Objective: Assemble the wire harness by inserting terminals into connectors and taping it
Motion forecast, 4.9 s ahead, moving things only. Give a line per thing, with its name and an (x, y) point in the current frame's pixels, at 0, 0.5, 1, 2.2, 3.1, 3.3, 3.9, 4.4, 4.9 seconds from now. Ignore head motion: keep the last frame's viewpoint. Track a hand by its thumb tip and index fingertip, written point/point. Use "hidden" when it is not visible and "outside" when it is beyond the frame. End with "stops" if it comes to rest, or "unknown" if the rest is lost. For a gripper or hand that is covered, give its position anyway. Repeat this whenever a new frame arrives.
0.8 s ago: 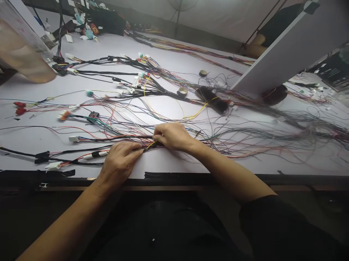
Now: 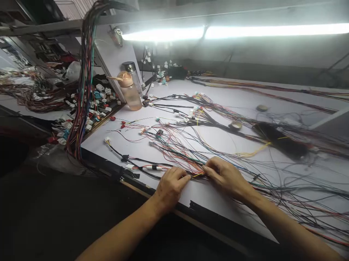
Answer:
multicolored wire harness with black taped branches: (195, 173) (198, 172) (196, 171) (199, 178) (206, 182) (207, 182) (208, 183) (206, 184) (196, 182)
left hand: (187, 179)/(192, 178) (186, 179)/(193, 178) (186, 176)/(193, 171) (188, 183)/(196, 176) (189, 186)/(200, 184) (188, 185)/(199, 183) (188, 186)/(198, 185) (188, 186)/(198, 184) (188, 190)/(198, 186)
right hand: (204, 167)/(207, 172) (208, 167)/(208, 172) (204, 159)/(201, 161) (210, 189)/(205, 188) (220, 178)/(223, 182) (216, 179)/(221, 183) (234, 174)/(233, 175) (222, 191)/(227, 192) (200, 183)/(202, 183)

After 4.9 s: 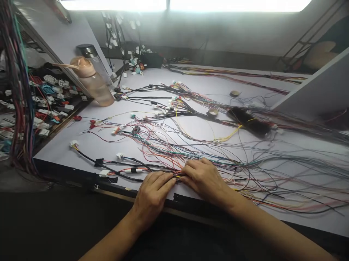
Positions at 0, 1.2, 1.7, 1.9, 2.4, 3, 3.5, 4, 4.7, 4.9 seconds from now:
left hand: (169, 186)/(178, 180) (166, 185)/(177, 179) (167, 185)/(176, 178) (166, 184)/(176, 178) (167, 185)/(175, 182) (166, 185)/(176, 181) (165, 184)/(175, 180) (161, 175)/(166, 170) (153, 153)/(150, 151) (156, 154)/(156, 154)
right hand: (181, 176)/(184, 175) (167, 165)/(168, 166) (179, 154)/(176, 155) (188, 158)/(185, 161) (157, 167)/(158, 167) (137, 114)/(133, 121) (252, 107)/(242, 107) (240, 135)/(237, 135) (233, 135)/(232, 136) (230, 119)/(229, 120)

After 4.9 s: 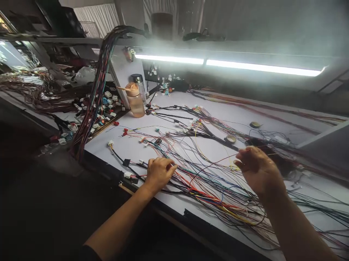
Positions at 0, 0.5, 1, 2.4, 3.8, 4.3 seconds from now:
multicolored wire harness with black taped branches: (191, 191) (185, 187) (190, 184) (202, 191) (207, 197) (196, 194)
white and orange connector with wires: (143, 139) (143, 139) (143, 139) (130, 127) (128, 128) (127, 128)
left hand: (176, 166)/(175, 166) (154, 149)/(160, 147) (120, 133)/(124, 129) (136, 127)/(141, 126) stops
right hand: (250, 150)/(248, 150) (167, 130)/(169, 137) (161, 142)/(162, 146) (207, 199)/(207, 194) (220, 209)/(217, 205) (203, 191)/(203, 196)

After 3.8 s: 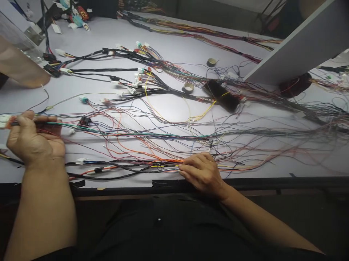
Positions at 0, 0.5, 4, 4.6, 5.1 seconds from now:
multicolored wire harness with black taped branches: (169, 165) (158, 167) (139, 167) (113, 160) (116, 159)
white and orange connector with wires: (5, 121) outside (29, 119) (46, 121) (55, 121)
left hand: (22, 119)/(29, 113) (20, 119)/(29, 113) (39, 118)/(45, 110) (60, 122)/(57, 110) (66, 126)/(70, 117)
right hand: (182, 171)/(179, 168) (164, 162)/(166, 164) (23, 221)/(20, 205) (47, 121)/(50, 110) (31, 128)/(39, 116)

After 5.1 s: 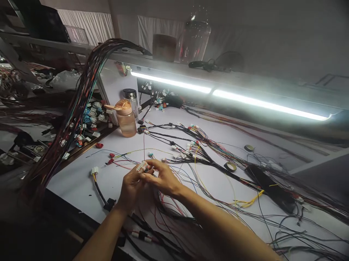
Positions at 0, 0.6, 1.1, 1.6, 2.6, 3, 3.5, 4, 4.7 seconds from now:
multicolored wire harness with black taped branches: (177, 225) (184, 222) (178, 236) (183, 233) (189, 249) (189, 252) (189, 247) (188, 248) (189, 254)
white and orange connector with wires: (142, 167) (162, 143) (148, 166) (151, 153) (142, 160) stops
left hand: (149, 174)/(152, 168) (163, 189)/(170, 185) (140, 168)/(141, 162) (143, 168)/(140, 166) (117, 161)/(116, 164) (109, 160)/(109, 165) (145, 169)/(142, 169) (147, 172)/(148, 169) (142, 166)/(140, 166)
right hand: (141, 174)/(141, 164) (160, 144)/(156, 147) (143, 172)/(151, 183) (149, 156)/(146, 162) (171, 187)/(164, 183) (153, 204)/(154, 200) (163, 185)/(162, 189) (160, 194)/(159, 198) (163, 204)/(162, 207)

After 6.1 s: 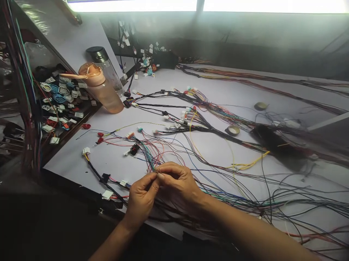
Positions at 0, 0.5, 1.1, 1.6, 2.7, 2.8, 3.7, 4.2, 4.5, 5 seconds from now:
multicolored wire harness with black taped branches: (180, 210) (184, 213) (191, 218) (197, 226) (202, 226) (200, 226) (194, 225) (189, 222) (185, 215) (182, 215)
left hand: (163, 182)/(165, 174) (165, 181)/(167, 173) (138, 168)/(139, 159) (135, 152)/(134, 144) (158, 216)/(164, 217) (159, 218)/(165, 218) (150, 178)/(149, 173) (147, 189)/(147, 183) (149, 191)/(152, 183) (148, 196)/(150, 193)
right hand: (160, 177)/(157, 173) (161, 177)/(157, 172) (189, 155)/(186, 154) (284, 167)/(271, 163) (265, 170)/(256, 165) (264, 170)/(257, 165) (250, 159)/(242, 155) (187, 186)/(186, 186) (173, 192)/(178, 192) (175, 193)/(177, 194)

